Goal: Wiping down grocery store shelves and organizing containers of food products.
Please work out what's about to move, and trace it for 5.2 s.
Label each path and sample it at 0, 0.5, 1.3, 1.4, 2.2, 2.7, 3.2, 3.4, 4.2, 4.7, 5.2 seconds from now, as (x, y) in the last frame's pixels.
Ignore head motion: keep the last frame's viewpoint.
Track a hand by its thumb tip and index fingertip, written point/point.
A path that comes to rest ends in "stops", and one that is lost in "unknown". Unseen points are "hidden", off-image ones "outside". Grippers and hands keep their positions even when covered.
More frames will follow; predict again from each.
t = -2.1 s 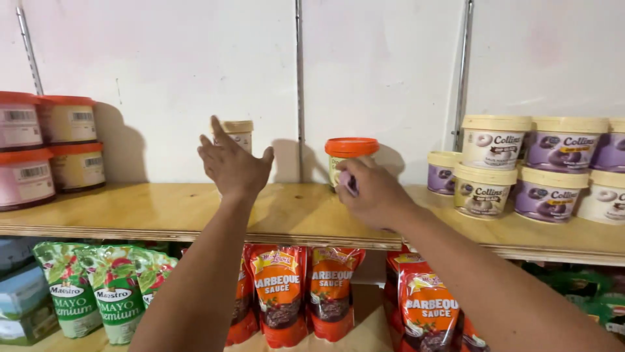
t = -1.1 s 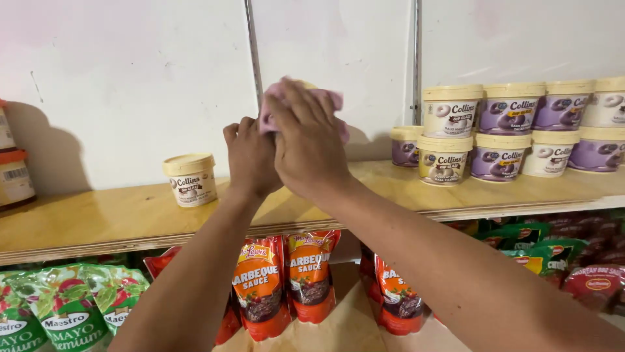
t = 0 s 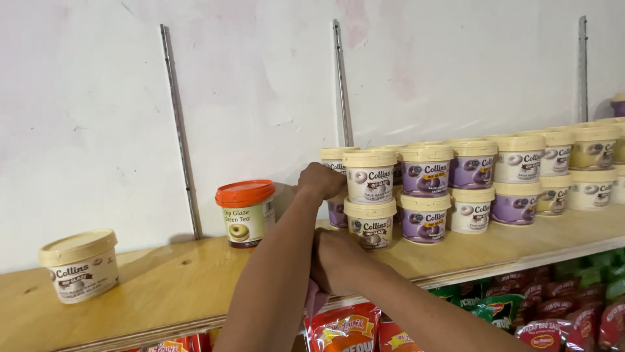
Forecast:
purple cleaning cloth: (315, 295) (314, 290) (273, 212) (226, 186) (207, 258) (280, 149) (329, 164) (332, 169) (276, 197) (194, 264) (198, 263)
small cream Collins glaze tub: (338, 168) (338, 164) (325, 167) stops
small cream Collins glaze tub: (81, 266) (81, 266) (105, 237) (132, 231) (171, 219) (260, 214) (288, 232) (304, 224) stops
left hand: (349, 175)/(328, 180) (356, 179)/(332, 181) (135, 247)/(86, 188) (169, 259)/(115, 185) (151, 203)/(199, 190) (283, 200)/(241, 178) (319, 225)/(272, 199) (330, 222)/(287, 197) (283, 237)/(273, 204) (144, 270)/(125, 286) (136, 265)/(126, 271)
right hand: (306, 268)/(305, 258) (303, 251)/(301, 244) (285, 185)/(287, 177) (243, 165)/(248, 152) (209, 155)/(176, 203) (271, 142)/(281, 162) (325, 157)/(341, 159) (327, 164)/(343, 171) (269, 198)/(289, 203) (169, 278)/(201, 269) (170, 277)/(202, 275)

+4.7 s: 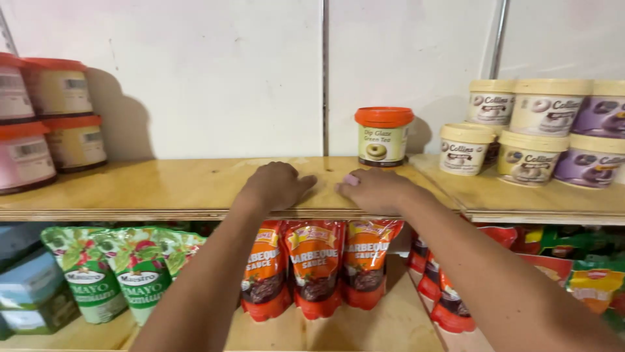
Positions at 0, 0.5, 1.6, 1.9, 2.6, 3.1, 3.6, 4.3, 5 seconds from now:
purple cleaning cloth: (351, 180) (354, 180) (274, 174) (274, 176) (267, 172) (302, 132) (361, 152) hidden hidden
pink strawberry glaze tub with orange lid: (8, 88) (8, 88) (8, 88) outside (35, 91) (241, 83) (215, 43) (222, 145) (220, 145)
pink strawberry glaze tub with orange lid: (19, 156) (19, 156) (19, 156) (5, 170) (70, 171) (257, 168) (291, 153) (298, 143) (294, 142)
left hand: (314, 179)/(292, 191) (310, 173)/(294, 180) (40, 132)/outside (10, 126)/outside (65, 122)/(2, 106) (262, 118)/(218, 99) (249, 80)/(193, 66) (247, 167)/(202, 153) (88, 175)/(78, 195)
right hand: (337, 187)/(350, 187) (336, 187)/(350, 192) (263, 180)/(277, 184) (264, 184)/(272, 189) (265, 178)/(269, 184) (291, 116)/(300, 125) (351, 149)/(359, 131) (311, 144)/(343, 118) (164, 184)/(182, 189)

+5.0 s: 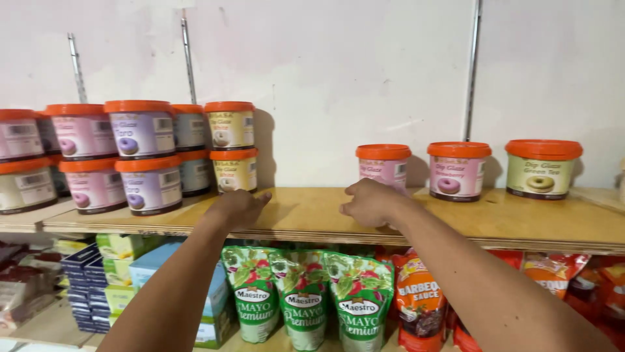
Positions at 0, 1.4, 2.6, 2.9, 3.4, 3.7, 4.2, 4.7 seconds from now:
purple cleaning cloth: hidden (201, 183) (266, 201) (281, 205) (318, 201) (278, 194) (264, 183) (263, 194)
left hand: (267, 194)/(248, 212) (199, 177)/(199, 178) (315, 212)/(309, 212) (287, 181)/(282, 182) (314, 197)/(313, 205) (266, 155)/(261, 160) (287, 201)/(287, 197) (247, 173)/(245, 173)
right hand: (343, 206)/(349, 211) (330, 206)/(334, 204) (332, 205)/(343, 187) (337, 202)/(344, 182) (335, 210)/(341, 191) (332, 210)/(340, 188) (339, 203)/(340, 185) (346, 185)/(352, 172)

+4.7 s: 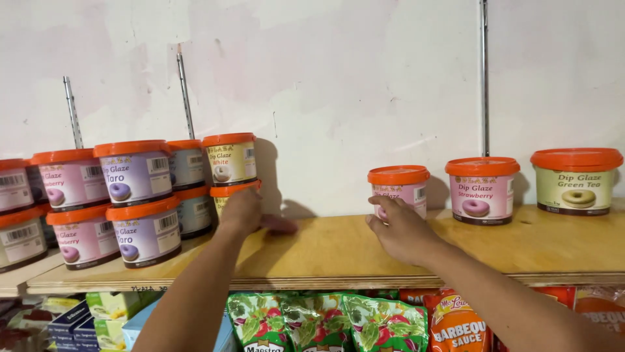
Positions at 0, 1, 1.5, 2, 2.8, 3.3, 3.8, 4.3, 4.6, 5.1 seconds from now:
purple cleaning cloth: (278, 225) (397, 227) (492, 228) outside outside outside outside hidden hidden hidden
left hand: (261, 205)/(258, 204) (470, 265)/(471, 261) (491, 230)/(491, 216) (612, 257)/(607, 251) outside outside outside outside outside outside
right hand: (371, 214)/(375, 198) (424, 203)/(409, 200) (536, 210)/(545, 217) (580, 201)/(571, 207) outside outside outside outside outside outside

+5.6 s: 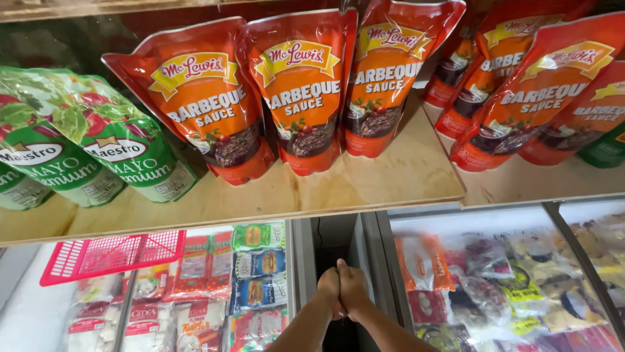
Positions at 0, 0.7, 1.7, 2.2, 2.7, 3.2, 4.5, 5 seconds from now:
purple cleaning cloth: hidden hidden hidden hidden (353, 282) hidden outside hidden
left hand: (337, 270)/(350, 273) (333, 271)/(348, 273) (351, 273)/(368, 279) unknown
right hand: (340, 260)/(334, 280) (336, 264)/(338, 288) (356, 273)/(350, 265) unknown

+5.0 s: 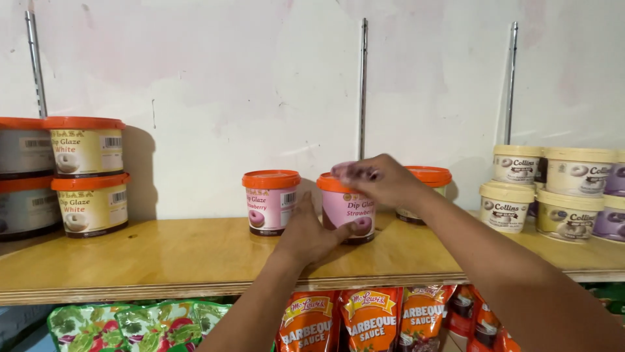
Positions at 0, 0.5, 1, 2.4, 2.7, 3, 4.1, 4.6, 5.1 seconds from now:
purple cleaning cloth: (350, 172) (355, 169) (381, 208) (326, 226) (337, 219) hidden hidden hidden hidden
pink strawberry glaze tub with orange lid: (348, 207) (348, 212) (353, 212) (361, 202) (361, 202) (361, 202) (345, 187) (407, 198) (422, 193)
green tea glaze tub with orange lid: (428, 189) (428, 189) (428, 189) (417, 195) (415, 211) (402, 221) (363, 228) (363, 222) (374, 211)
left hand: (351, 225)/(307, 194) (369, 219)/(317, 185) (370, 217)/(321, 184) (341, 236)/(316, 244) (346, 228)/(324, 232) (372, 205)/(346, 218) (394, 252)/(375, 225) (393, 245)/(364, 230) (408, 234)/(339, 220)
right hand: (348, 188)/(337, 172) (348, 150)/(342, 165) (376, 181)/(360, 203) (411, 189)/(434, 175) (421, 205)/(445, 188) (398, 217)/(433, 194) (369, 170)/(359, 178) (409, 192)/(425, 176) (417, 188)/(436, 173)

